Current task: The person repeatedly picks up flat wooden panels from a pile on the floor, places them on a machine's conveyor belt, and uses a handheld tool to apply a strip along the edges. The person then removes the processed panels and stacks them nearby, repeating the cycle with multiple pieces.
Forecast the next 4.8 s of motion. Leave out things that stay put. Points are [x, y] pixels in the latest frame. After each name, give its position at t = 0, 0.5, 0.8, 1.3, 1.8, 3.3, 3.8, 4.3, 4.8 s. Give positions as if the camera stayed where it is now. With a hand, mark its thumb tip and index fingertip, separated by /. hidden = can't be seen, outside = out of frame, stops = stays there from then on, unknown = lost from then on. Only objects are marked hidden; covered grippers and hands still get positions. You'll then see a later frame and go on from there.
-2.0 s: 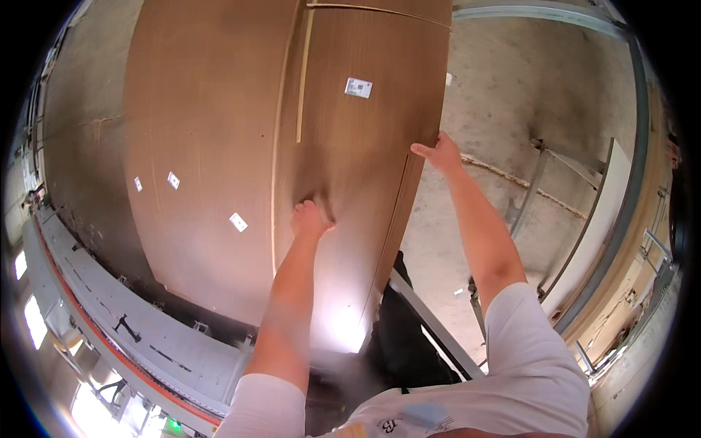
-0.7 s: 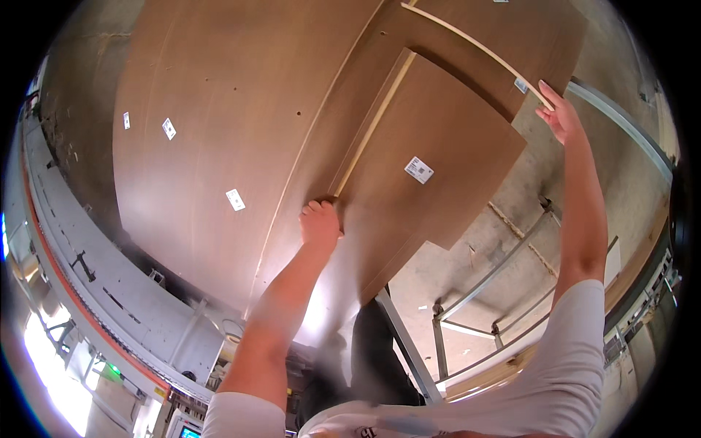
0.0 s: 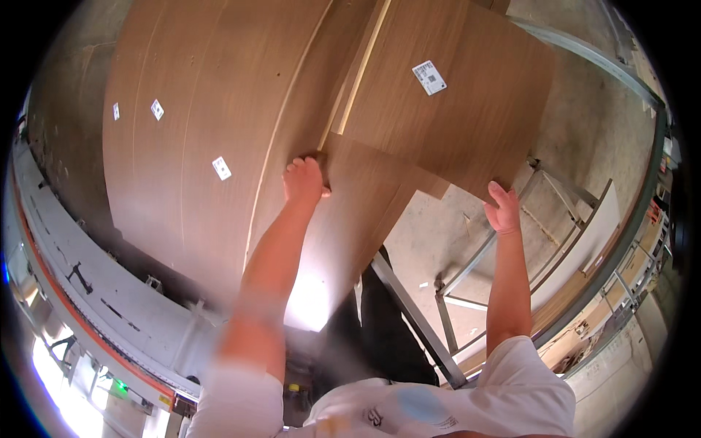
small square brown panel: [400, 166] [414, 115] [421, 123] [319, 373] [298, 433] [273, 424] [271, 426] [233, 417] [215, 414]
small square brown panel: [449, 93] [419, 107] [425, 117] [307, 390] outside outside stops
left hand: [323, 191]/[306, 170] [329, 256]/[319, 248] [345, 324]/[338, 320] [343, 359]/[346, 349] [292, 432]/[294, 422] [299, 425]/[304, 425] [296, 422]/[300, 421] [257, 414]/[256, 412] [237, 413]/[237, 409]
right hand: [492, 182]/[492, 165] [454, 163]/[452, 157] [463, 175]/[461, 164] [409, 338]/[432, 317] [309, 429]/[297, 428] [261, 420]/[263, 413] [257, 413]/[260, 409] [216, 401]/[216, 397] [201, 397]/[199, 387]

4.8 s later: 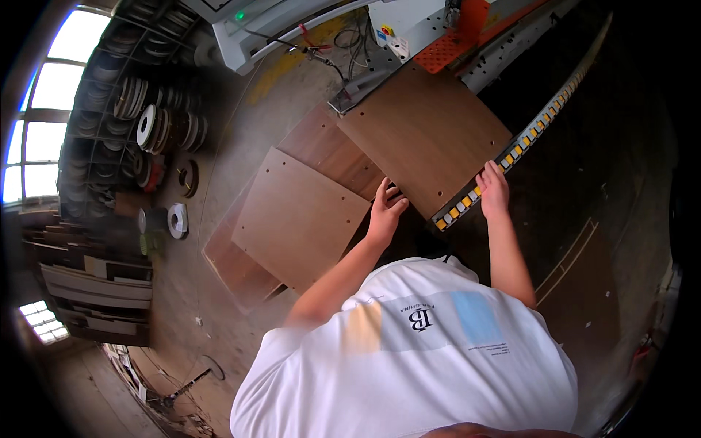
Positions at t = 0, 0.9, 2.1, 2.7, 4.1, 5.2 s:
small square brown panel: [425, 137] [482, 96] [537, 49] [537, 49] [537, 49] hidden
small square brown panel: [300, 219] [300, 219] [351, 197] [423, 139] [467, 102] [562, 110]
left hand: [405, 200]/[389, 178] [405, 222]/[401, 205] [340, 266]/[326, 247] [417, 211]/[401, 187] [384, 240]/[373, 226] [451, 264]/[452, 260]
right hand: [487, 165]/[486, 161] [519, 129]/[518, 131] [421, 237]/[418, 244] [441, 210]/[443, 201] [490, 152]/[481, 158] [412, 354]/[408, 352]

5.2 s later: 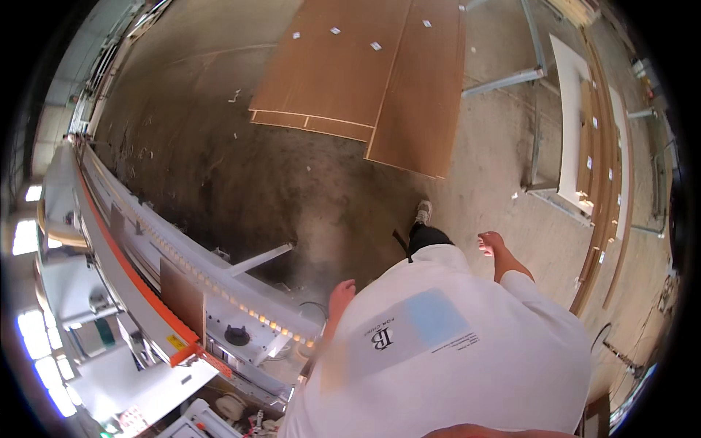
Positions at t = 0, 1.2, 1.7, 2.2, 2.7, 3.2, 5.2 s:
long narrow brown wooden strip: [456, 71] [488, 59] [545, 129] [601, 204] [635, 216] [636, 226] hidden
left hand: [352, 287]/[352, 282] [414, 170]/[415, 174] [497, 181]/[495, 185] [556, 228]/[553, 230] [597, 229]/[594, 230] [604, 229]/[600, 229] [407, 213]/[402, 207]
right hand: [477, 235]/[478, 239] [458, 222]/[469, 224] [464, 327]/[477, 332] [501, 344]/[510, 348] [551, 327]/[555, 332] [578, 313]/[581, 316] [452, 184]/[457, 187]

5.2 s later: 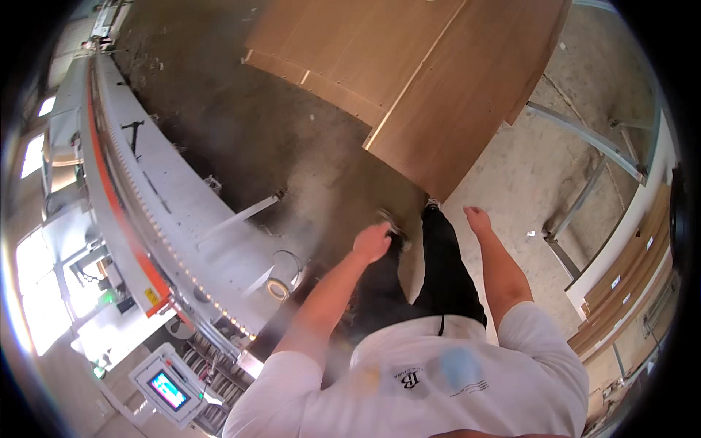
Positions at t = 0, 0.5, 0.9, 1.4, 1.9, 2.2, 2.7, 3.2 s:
long wide brown panel: [487, 66] [490, 57] [469, 33] [433, 41] [382, 48] [352, 84] [278, 201] [284, 201]
left hand: [389, 238]/[387, 225] [382, 179]/[384, 154] [386, 190]/[384, 170] [364, 161]/[369, 166] [287, 176]/[297, 179] [234, 245]/[246, 242] [219, 320]/[228, 322] [236, 311]/[224, 313]
right hand: [465, 207]/[470, 210] [457, 186]/[462, 194] [360, 167]/[380, 170] [398, 252]/[410, 248] [457, 193]/[461, 196] [430, 97]/[439, 104] [339, 184]/[346, 194] [363, 134]/[375, 149]

